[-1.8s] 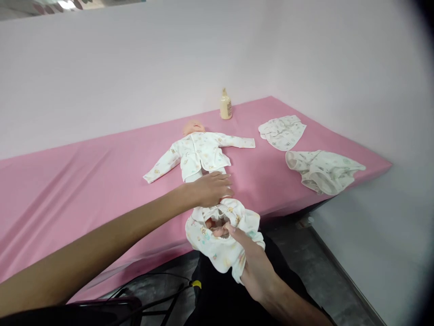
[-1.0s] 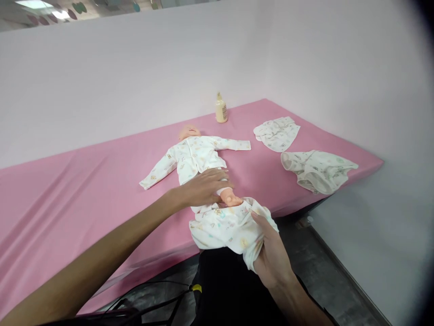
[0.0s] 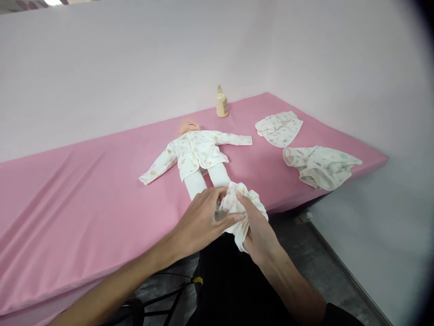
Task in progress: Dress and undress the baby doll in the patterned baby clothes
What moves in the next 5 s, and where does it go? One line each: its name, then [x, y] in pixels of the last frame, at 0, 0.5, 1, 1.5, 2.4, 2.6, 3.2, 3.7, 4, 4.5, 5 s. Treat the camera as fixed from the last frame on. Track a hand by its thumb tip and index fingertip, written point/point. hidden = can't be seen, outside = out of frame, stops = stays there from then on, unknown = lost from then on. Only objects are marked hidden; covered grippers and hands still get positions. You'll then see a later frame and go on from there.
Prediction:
white patterned baby pants: [239, 208] [239, 211] [235, 213] [237, 207] [232, 207] [232, 207] [236, 207] [229, 206] [227, 203] [218, 195] [218, 191]
left hand: [240, 213]/[230, 192] [236, 214]/[239, 200] [229, 207]/[234, 196] [236, 212]/[232, 184] [226, 199]/[227, 179] [222, 194]/[223, 177] [242, 215]/[234, 177] [220, 193]/[223, 176] [218, 185]/[219, 172] [214, 176]/[215, 165] [218, 204]/[216, 195]
right hand: [238, 192]/[235, 187] [239, 188]/[232, 187] [240, 191]/[231, 190] [243, 188]/[234, 183] [240, 204]/[233, 193] [241, 213]/[235, 195] [241, 193]/[231, 187] [243, 200]/[231, 192] [248, 212]/[234, 201] [245, 221]/[243, 199] [241, 226]/[224, 209]

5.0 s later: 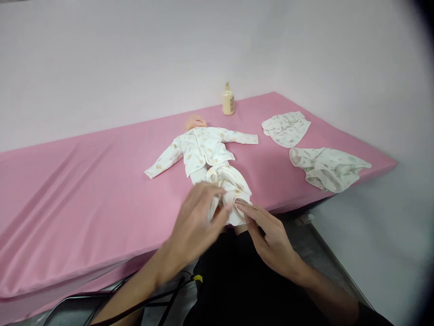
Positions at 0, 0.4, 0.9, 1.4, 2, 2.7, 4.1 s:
left hand: [227, 199]/[225, 190] [229, 220]/[232, 208] [231, 210]/[233, 200] [227, 205]/[232, 200] [233, 216]/[237, 204] [233, 208]/[233, 191] [206, 204]/[206, 198]
right hand: [249, 222]/[234, 205] [252, 229]/[243, 209] [247, 208]/[242, 198] [246, 201]/[241, 197] [248, 210]/[244, 203] [240, 208]/[239, 191] [241, 179]/[233, 174]

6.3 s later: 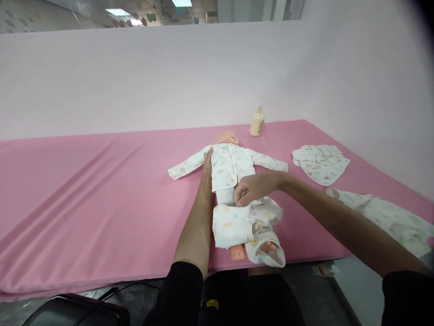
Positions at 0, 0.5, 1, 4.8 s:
white patterned baby pants: [247, 226] [248, 219] [243, 212] [239, 210]
right hand: [241, 208]/[243, 210] [233, 186]/[237, 190] [235, 170]/[232, 173] [213, 142]/[218, 148]

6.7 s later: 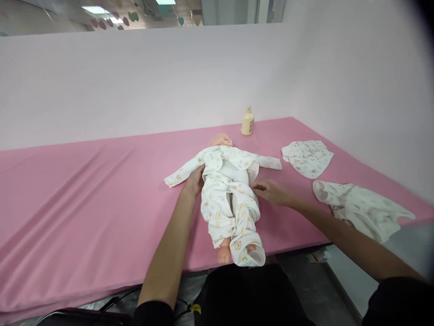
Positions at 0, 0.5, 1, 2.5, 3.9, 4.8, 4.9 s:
left hand: [209, 161]/[213, 164] [248, 166]/[247, 163] [252, 165]/[249, 155] [215, 168]/[210, 170] [201, 174]/[202, 165] [200, 171]/[197, 177] [202, 174]/[200, 179]
right hand: [252, 191]/[249, 196] [254, 203]/[251, 201] [254, 198]/[257, 195] [224, 170]/[227, 174] [215, 169]/[219, 170] [216, 162]/[217, 158] [221, 160]/[220, 154]

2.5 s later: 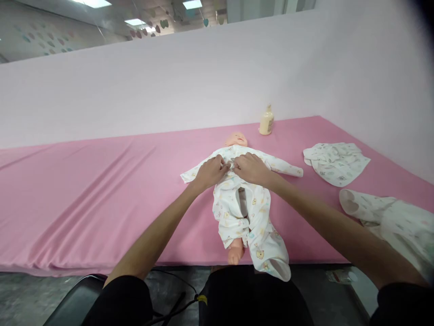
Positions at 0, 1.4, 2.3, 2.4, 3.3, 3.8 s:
white patterned baby pants: [245, 206] [245, 204] [241, 204] stops
left hand: [228, 165]/[223, 167] [214, 170]/[216, 161] [213, 168]/[210, 173] [214, 170]/[212, 175] [214, 218]/[212, 209] [216, 239]/[220, 231]
right hand: [237, 168]/[239, 173] [228, 167]/[232, 168] [230, 159]/[231, 156] [235, 158]/[234, 152] [235, 205]/[242, 207] [243, 238]/[243, 239]

